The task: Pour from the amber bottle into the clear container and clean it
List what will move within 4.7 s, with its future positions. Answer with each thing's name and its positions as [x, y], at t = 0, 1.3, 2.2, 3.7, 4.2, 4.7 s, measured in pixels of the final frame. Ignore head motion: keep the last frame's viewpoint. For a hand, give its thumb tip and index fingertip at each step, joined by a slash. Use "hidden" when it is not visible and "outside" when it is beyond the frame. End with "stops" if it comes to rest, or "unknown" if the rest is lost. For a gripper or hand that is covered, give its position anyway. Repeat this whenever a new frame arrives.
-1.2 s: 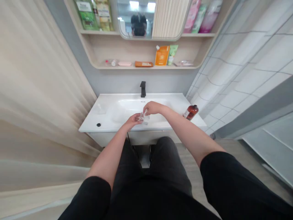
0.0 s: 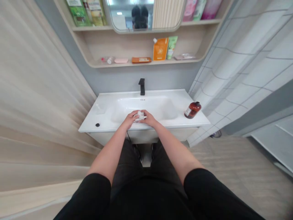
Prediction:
white pump dispenser top: [140, 114] [139, 113] [139, 114] [136, 111] [135, 107] [122, 110]
left hand: [140, 116]/[140, 112] [142, 115]/[139, 112] [143, 117]/[138, 112] [139, 112]/[137, 110] [138, 109]/[137, 107] [124, 109]/[121, 108]

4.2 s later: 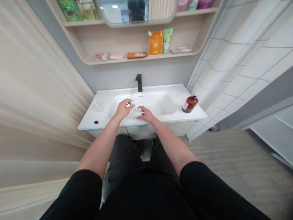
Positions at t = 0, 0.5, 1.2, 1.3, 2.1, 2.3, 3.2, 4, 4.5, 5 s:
clear square container: [137, 112] [137, 112] [137, 113] [137, 113] [137, 112] [136, 113] [133, 110] [132, 110] stops
white pump dispenser top: [131, 103] [118, 106] [86, 120] [87, 120] hidden hidden hidden hidden hidden hidden
amber bottle with white label: [190, 104] [190, 104] [190, 104] [190, 104] [190, 104] [190, 104] [190, 104] [185, 101] [146, 107] [142, 108]
left hand: [134, 105]/[133, 103] [121, 105]/[118, 105] [87, 121]/[84, 120] [88, 121]/[86, 121] [121, 118]/[119, 109] [137, 120]/[135, 109] [136, 116]/[132, 108] [136, 115]/[132, 108] [134, 114]/[130, 107] [134, 113]/[130, 106]
right hand: [136, 119]/[137, 109] [136, 119]/[137, 109] [136, 119]/[137, 109] [136, 119]/[137, 109] [136, 119]/[137, 109] [135, 119]/[136, 109] [178, 109]/[187, 105] [178, 101]/[187, 99] [142, 111]/[146, 104] [139, 115]/[141, 105]

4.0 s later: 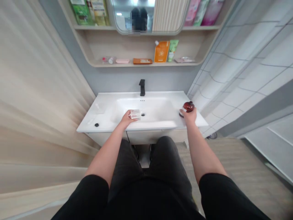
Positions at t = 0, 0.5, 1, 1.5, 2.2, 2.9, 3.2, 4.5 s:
clear square container: [135, 114] [134, 113] [134, 113] [134, 110] [135, 108] stops
amber bottle with white label: [187, 109] [149, 112] [144, 113] stops
left hand: [139, 120]/[134, 113] [137, 118]/[132, 111] [137, 117]/[133, 110] [137, 116]/[133, 107] [137, 115]/[135, 105] [137, 113]/[135, 104] stops
right hand: [180, 108]/[188, 107] [145, 116]/[149, 109] [141, 120]/[144, 110] stops

